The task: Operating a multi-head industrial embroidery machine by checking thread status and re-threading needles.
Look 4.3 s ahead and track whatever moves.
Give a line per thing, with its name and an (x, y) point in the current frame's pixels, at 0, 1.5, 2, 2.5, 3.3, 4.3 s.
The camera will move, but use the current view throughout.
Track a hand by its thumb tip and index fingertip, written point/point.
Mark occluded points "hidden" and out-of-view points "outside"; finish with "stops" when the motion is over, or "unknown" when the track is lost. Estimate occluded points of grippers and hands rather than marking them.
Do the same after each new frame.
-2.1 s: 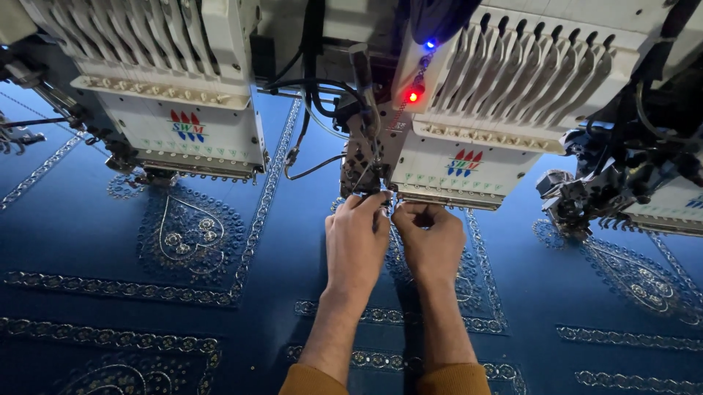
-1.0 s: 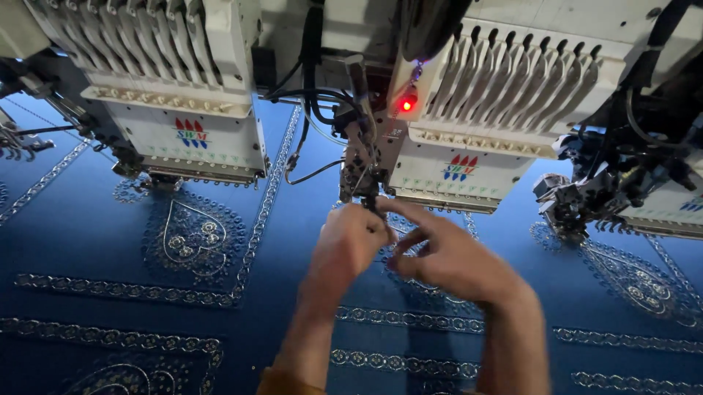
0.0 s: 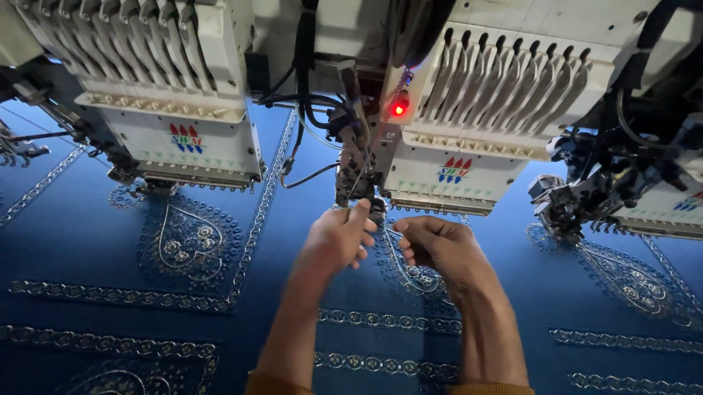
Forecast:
left hand: (367, 205)/(371, 229) (368, 210)/(377, 210) (372, 217)/(381, 202) (371, 218)/(381, 202) (372, 219)/(381, 203) (374, 223)/(381, 202)

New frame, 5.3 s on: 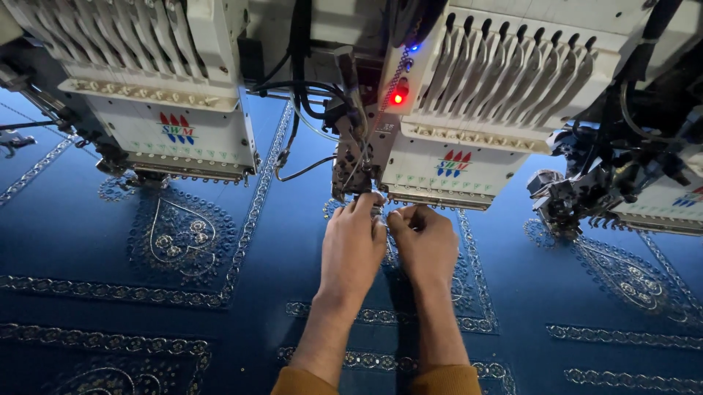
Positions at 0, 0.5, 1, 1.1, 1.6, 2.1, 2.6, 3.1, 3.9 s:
thin embroidery thread: (386, 212) (381, 221) (385, 227) (382, 233) (384, 215) (385, 217) (383, 217) (378, 222) (388, 208)
left hand: (372, 220)/(380, 196) (367, 211)/(375, 198) (379, 223)/(383, 233) (374, 236)/(376, 240) (380, 208)/(381, 204) (371, 199)/(374, 232) (372, 210)/(376, 218) (371, 209)/(373, 211) (369, 209)/(380, 200)
right hand: (393, 216)/(394, 222) (387, 225)/(392, 230) (397, 263)/(387, 215) (364, 270)/(354, 212) (391, 217)/(385, 222) (394, 218)/(390, 222) (393, 222)/(387, 224) (390, 229)/(383, 229) (397, 213)/(395, 219)

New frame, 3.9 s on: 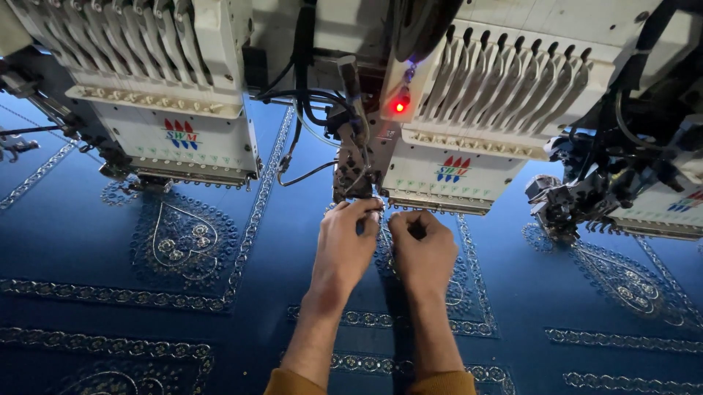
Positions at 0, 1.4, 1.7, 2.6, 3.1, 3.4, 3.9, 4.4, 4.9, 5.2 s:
thin embroidery thread: (388, 213) (385, 215) (386, 215) (385, 215) (387, 209) (389, 208) (381, 220) (383, 227) (380, 220) (385, 218)
left hand: (370, 214)/(380, 205) (372, 218)/(382, 200) (373, 222)/(383, 198) (370, 222)/(378, 202) (376, 213)/(378, 200) (382, 212)/(378, 203) (357, 223)/(369, 222) (273, 238)/(273, 234) (317, 240)/(318, 244) (321, 237)/(321, 241)
right hand: (397, 219)/(394, 224) (394, 222)/(391, 225) (393, 221)/(391, 223) (395, 218)/(396, 222) (393, 215)/(392, 220) (395, 212)/(396, 217) (414, 234)/(396, 217) (396, 238)/(389, 218) (398, 230)/(383, 213) (403, 230)/(393, 210)

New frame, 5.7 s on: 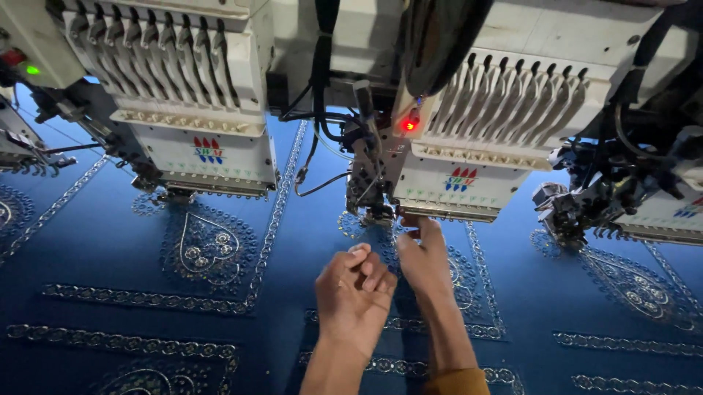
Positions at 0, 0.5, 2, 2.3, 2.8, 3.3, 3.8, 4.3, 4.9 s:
left hand: (362, 256)/(360, 257) (382, 272)/(374, 274) (404, 317)/(388, 268) (384, 278)/(386, 285) (377, 299)/(382, 300) outside unknown
right hand: (405, 237)/(400, 219) (388, 229)/(414, 251) (452, 274)/(451, 257) (423, 236)/(420, 232) (417, 320)/(410, 323) unknown

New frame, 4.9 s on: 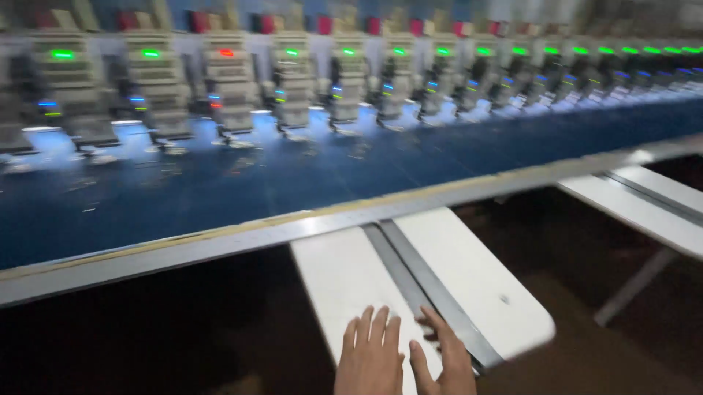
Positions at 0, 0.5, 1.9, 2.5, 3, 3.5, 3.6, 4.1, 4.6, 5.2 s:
short loose thread scrap: hidden hidden hidden hidden hidden hidden (288, 158) (288, 158) (304, 155) (297, 158)
left hand: (400, 355)/(396, 316) outside (280, 175)/(275, 153) (187, 144)/(177, 131) (201, 179)/(195, 175) (239, 183)/(227, 173) (244, 176)/(236, 166) (278, 161)/(272, 156) (283, 163)/(283, 158) (291, 154)/(293, 156)
right hand: (414, 345)/(423, 308) outside (304, 178)/(305, 160) (203, 144)/(205, 137) (234, 171)/(238, 172) (241, 184)/(248, 179) (244, 177)/(249, 172) (292, 159)/(295, 155) (306, 159)/(302, 157) (302, 160)/(303, 163)

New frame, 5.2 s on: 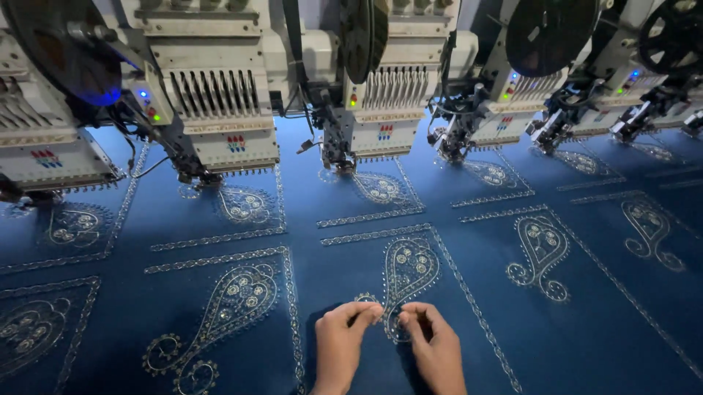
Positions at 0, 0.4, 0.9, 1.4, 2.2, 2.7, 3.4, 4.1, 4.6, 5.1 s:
short loose thread scrap: (392, 313) (374, 303) (371, 303) (374, 328) hidden hidden hidden hidden hidden hidden
left hand: (378, 308)/(381, 309) (366, 303)/(366, 304) (366, 298)/(367, 306) (360, 322)/(349, 350) unknown
right hand: (404, 313)/(402, 313) (390, 276)/(389, 277) (408, 286)/(400, 280) (392, 320)/(388, 332) unknown

